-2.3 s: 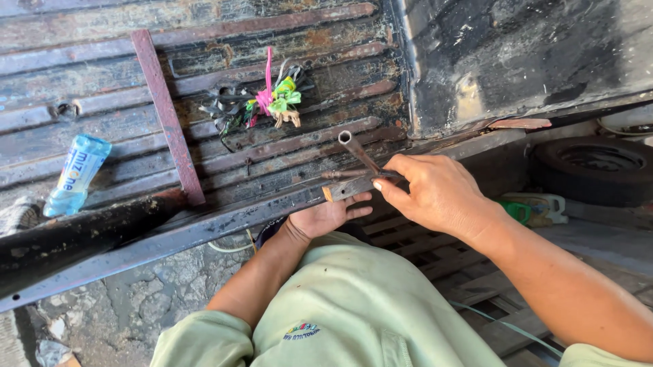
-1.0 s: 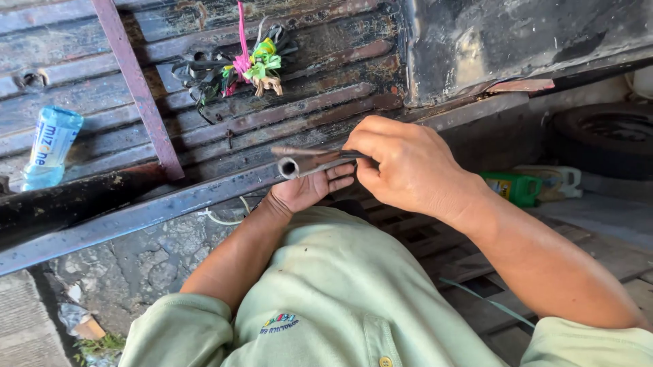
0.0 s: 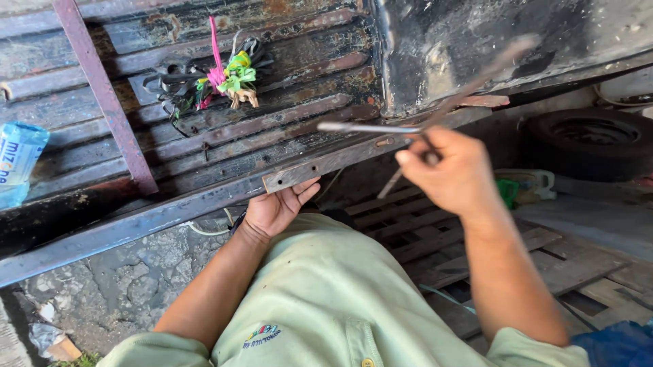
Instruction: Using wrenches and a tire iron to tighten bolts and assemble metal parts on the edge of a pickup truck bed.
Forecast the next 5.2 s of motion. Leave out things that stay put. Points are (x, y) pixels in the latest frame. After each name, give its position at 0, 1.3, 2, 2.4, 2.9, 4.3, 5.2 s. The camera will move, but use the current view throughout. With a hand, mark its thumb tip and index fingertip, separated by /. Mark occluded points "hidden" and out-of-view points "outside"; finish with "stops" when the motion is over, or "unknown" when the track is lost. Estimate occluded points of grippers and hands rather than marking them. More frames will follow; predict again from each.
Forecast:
Y-shaped socket wrench: (423, 129) outside (160, 33) (150, 33) (178, 21) (184, 289) (299, 221)
dark flat metal bar with holes: (377, 146) (260, 39) (162, 82) (166, 83) (164, 65) (226, 104) hidden
small silver spanner: hidden (194, 236) (211, 269) (210, 271) (205, 263) hidden hidden
left hand: (270, 167)/(298, 158) (181, 251)/(189, 246) (188, 291)/(196, 287) (186, 290)/(197, 287) (184, 281)/(195, 276) (194, 302)/(189, 242) (296, 217)/(298, 215)
right hand: (404, 155)/(412, 149) (301, 11)/(306, 14) (169, 49)/(186, 49) (161, 52)/(177, 51) (181, 55)/(186, 55) (215, 288)/(181, 279) (300, 214)/(301, 212)

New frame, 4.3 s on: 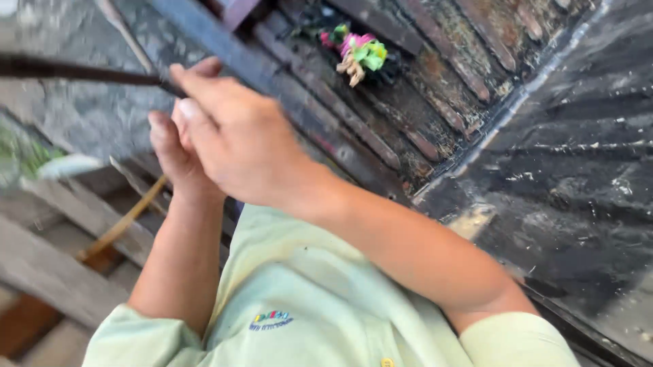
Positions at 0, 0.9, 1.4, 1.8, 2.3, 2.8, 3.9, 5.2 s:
Y-shaped socket wrench: (163, 82) (255, 192) (265, 176) (277, 171) (285, 141) (293, 136) (223, 145) outside
left hand: (154, 101)/(208, 71) (257, 187)/(259, 187) (267, 173)/(269, 172) (279, 168)/(282, 168) (285, 136)/(286, 136) (292, 132)/(295, 132) (230, 142)/(229, 141) outside
right hand: (189, 109)/(176, 70) (263, 188)/(265, 188) (276, 165)/(277, 169) (295, 139)/(297, 143) (317, 86)/(319, 88) (326, 70)/(325, 76) (245, 139)/(250, 144) outside

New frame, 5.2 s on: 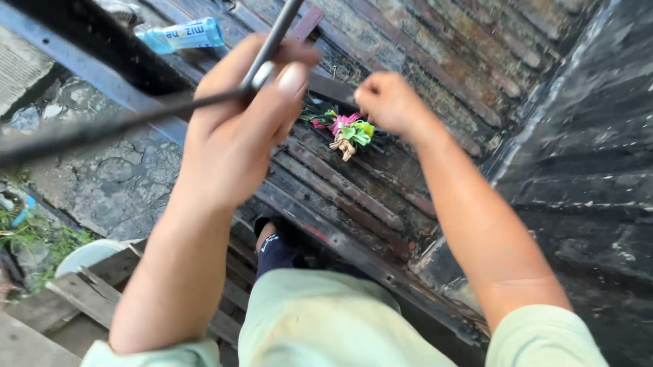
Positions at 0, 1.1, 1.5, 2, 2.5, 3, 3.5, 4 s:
Y-shaped socket wrench: (248, 92) outside outside (328, 21) (325, 26) (326, 29) (316, 12) (324, 26)
dark flat metal bar with holes: (335, 92) (327, 47) (332, 54) (319, 127) (314, 137) (313, 137) (315, 131) (304, 135)
left hand: (290, 75)/(303, 64) outside/(332, 11) outside/(333, 5) (351, 24)/(344, 39) (350, 28)/(338, 44) (351, 34)/(346, 46) (342, 17)/(347, 22) (348, 31)/(348, 39)
right hand: (356, 93)/(359, 99) (353, 99)/(351, 83) (358, 112)/(362, 90) (320, 172)/(341, 157) (315, 175)/(334, 157) (316, 174)/(336, 157) (316, 169)/(338, 151) (310, 170)/(325, 152)

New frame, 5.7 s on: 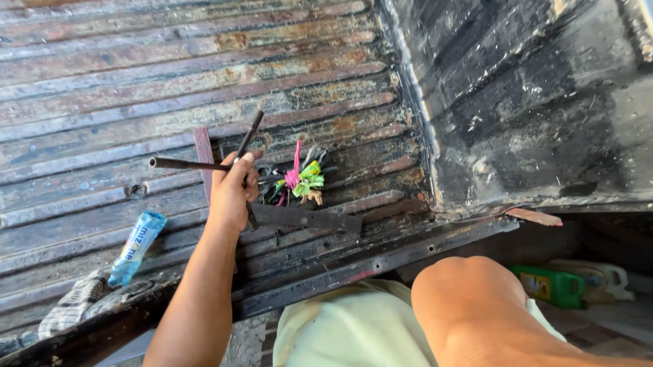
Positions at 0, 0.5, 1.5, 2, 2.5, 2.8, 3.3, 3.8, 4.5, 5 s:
Y-shaped socket wrench: (233, 168) (306, 208) (633, 312) outside outside outside outside outside outside outside
left hand: (249, 158)/(259, 157) (323, 220)/(334, 205) (633, 316)/(648, 303) outside outside outside outside outside outside outside

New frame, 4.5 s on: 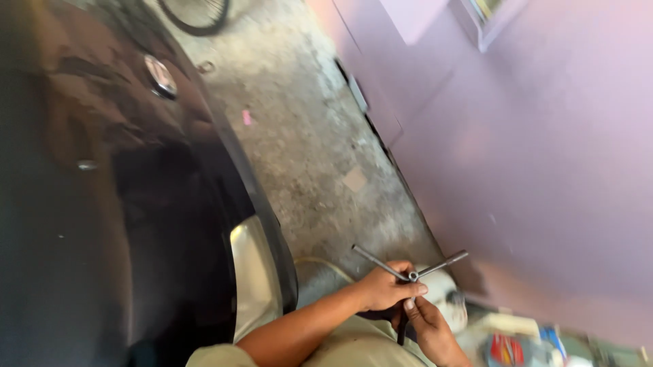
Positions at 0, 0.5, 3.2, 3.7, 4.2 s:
Y-shaped socket wrench: (412, 277) (360, 170) outside outside outside
left hand: (423, 287)/(414, 286) (368, 170)/(369, 170) unknown
right hand: (408, 303)/(397, 312) (372, 183)/(371, 192) outside outside outside

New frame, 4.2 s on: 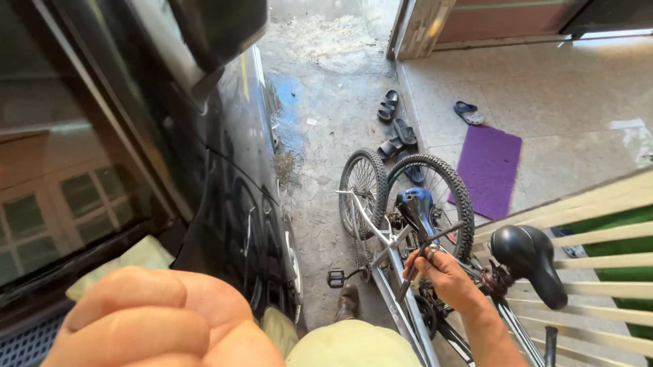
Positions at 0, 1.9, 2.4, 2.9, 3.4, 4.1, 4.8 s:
Y-shaped socket wrench: (426, 245) hidden hidden hidden outside outside outside

